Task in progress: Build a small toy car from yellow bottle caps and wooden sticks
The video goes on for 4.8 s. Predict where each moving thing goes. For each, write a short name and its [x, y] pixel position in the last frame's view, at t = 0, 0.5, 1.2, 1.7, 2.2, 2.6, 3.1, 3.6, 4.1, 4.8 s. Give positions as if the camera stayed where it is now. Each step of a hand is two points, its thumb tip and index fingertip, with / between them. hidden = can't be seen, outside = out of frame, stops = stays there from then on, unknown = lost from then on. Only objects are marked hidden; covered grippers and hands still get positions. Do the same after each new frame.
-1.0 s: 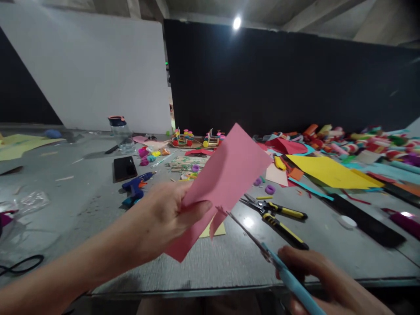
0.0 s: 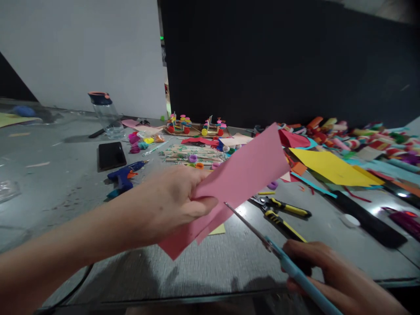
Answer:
pink paper sheet: [230, 186] [212, 174] [220, 181] [201, 151] [219, 150] [234, 150] stops
pink paper strip: [211, 227] [224, 194] [261, 216] [255, 204] [274, 207] [252, 202] [222, 183] [208, 214] [210, 200] [209, 204]
blue-handled scissors: [276, 250] [285, 229] [294, 211] [299, 201] stops
left hand: [212, 201]/[206, 210] [220, 180]/[223, 187] [244, 186]/[243, 192] [217, 144]/[215, 145] unknown
right hand: [284, 275]/[282, 270] [287, 241]/[282, 238] [274, 201]/[269, 191] [260, 210]/[258, 225] [277, 209]/[278, 225] [255, 203]/[256, 219] [243, 191]/[244, 210] [228, 207]/[221, 207] [217, 205]/[219, 216] [209, 208]/[213, 225]

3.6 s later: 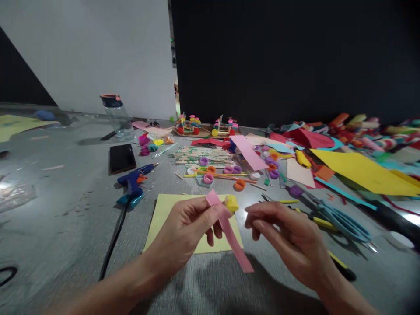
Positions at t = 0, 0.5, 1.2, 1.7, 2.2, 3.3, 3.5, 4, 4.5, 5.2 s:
pink paper strip: [230, 233] [230, 213] [228, 218] [235, 233] [218, 204] [214, 196] [224, 184] [225, 193] [229, 196] [236, 191]
toy car frame of yellow caps and sticks: [222, 207] [222, 207] [222, 207] [222, 207] [225, 206] [223, 227] [220, 220] [222, 216] [225, 214] [218, 212]
left hand: [226, 206]/[234, 224] [225, 209]/[232, 220] [231, 217]/[233, 230] [238, 235]/[239, 249] [224, 208]/[218, 225] [221, 200]/[220, 213] [220, 205]/[217, 221] [222, 214]/[221, 227] [227, 210]/[220, 228] [220, 205]/[218, 212]
right hand: [253, 224]/[244, 223] [238, 219]/[241, 233] [229, 224]/[233, 244] [236, 219]/[240, 228] [236, 213]/[229, 193] [219, 208]/[222, 218] [225, 197]/[230, 207] [227, 203]/[230, 214] [225, 208]/[229, 217] [232, 203]/[230, 212]

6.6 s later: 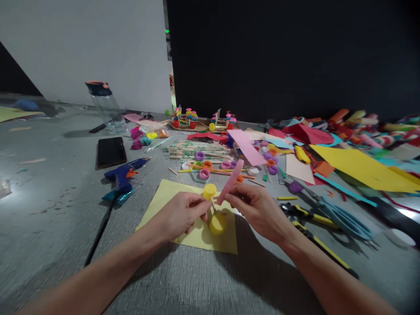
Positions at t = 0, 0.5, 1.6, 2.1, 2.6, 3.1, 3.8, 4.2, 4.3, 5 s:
pink paper strip: [230, 182] [220, 187] [223, 178] [224, 187] [230, 193] [231, 197] [231, 202] [227, 202] [226, 201] [222, 207]
left hand: [214, 202]/[209, 218] [215, 202]/[215, 210] [216, 205]/[209, 199] [221, 200]/[222, 197] [226, 204]/[227, 196] [228, 210]/[226, 195] [230, 208]/[231, 193] [229, 211]/[230, 195] [228, 213]/[229, 195] [227, 213]/[226, 194]
right hand: [223, 197]/[218, 204] [219, 201]/[217, 209] [223, 192]/[224, 201] [221, 198]/[221, 206] [223, 202]/[224, 212] [223, 204]/[221, 211] [224, 206]/[224, 214] [222, 207]/[223, 213] [222, 207]/[222, 214] [220, 208]/[223, 217]

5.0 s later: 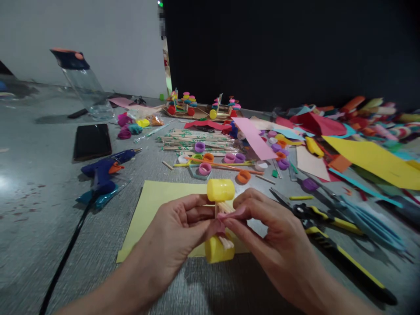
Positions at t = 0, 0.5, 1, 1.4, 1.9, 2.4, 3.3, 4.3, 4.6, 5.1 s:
pink paper strip: [231, 216] [227, 226] [242, 234] [245, 232] [233, 238] [219, 234] [221, 237] [225, 237] [228, 236] [221, 235]
left hand: [239, 228]/[236, 199] [240, 231]/[232, 201] [243, 232]/[230, 202] [244, 229]/[231, 204] [236, 215]/[229, 207] [232, 213]/[226, 207] [232, 218]/[222, 210] [232, 213]/[225, 210] [233, 217]/[228, 203] [233, 215]/[225, 205]
right hand: [228, 217]/[233, 231] [226, 218]/[233, 229] [225, 210]/[229, 216] [217, 210]/[224, 217] [218, 211]/[223, 219] [222, 213]/[223, 219] [232, 229]/[232, 228] [229, 228]/[225, 231] [231, 229]/[227, 233] [236, 235]/[232, 245]

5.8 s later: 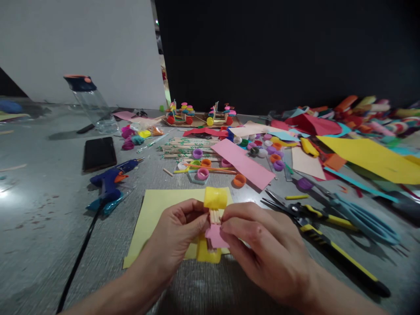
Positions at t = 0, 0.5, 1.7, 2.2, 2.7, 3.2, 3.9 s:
pink paper strip: [216, 236] [216, 231] [212, 246] [213, 253] [215, 261] [213, 247] [215, 238]
blue-handled scissors: [350, 214] [350, 214] [350, 214] [369, 211] [344, 225] [300, 251] [298, 244]
toy car frame of yellow caps and sticks: [213, 223] [213, 222] [206, 217] [212, 220] [210, 225] [209, 224] [209, 228]
left hand: [226, 218]/[219, 209] [225, 219]/[215, 212] [217, 211]/[210, 203] [223, 213]/[217, 206] [226, 219]/[216, 210] [224, 216]/[214, 213] [225, 223]/[217, 214]
right hand: [231, 230]/[226, 240] [228, 228]/[218, 229] [334, 249]/[320, 220] [371, 217]/[370, 217] unknown

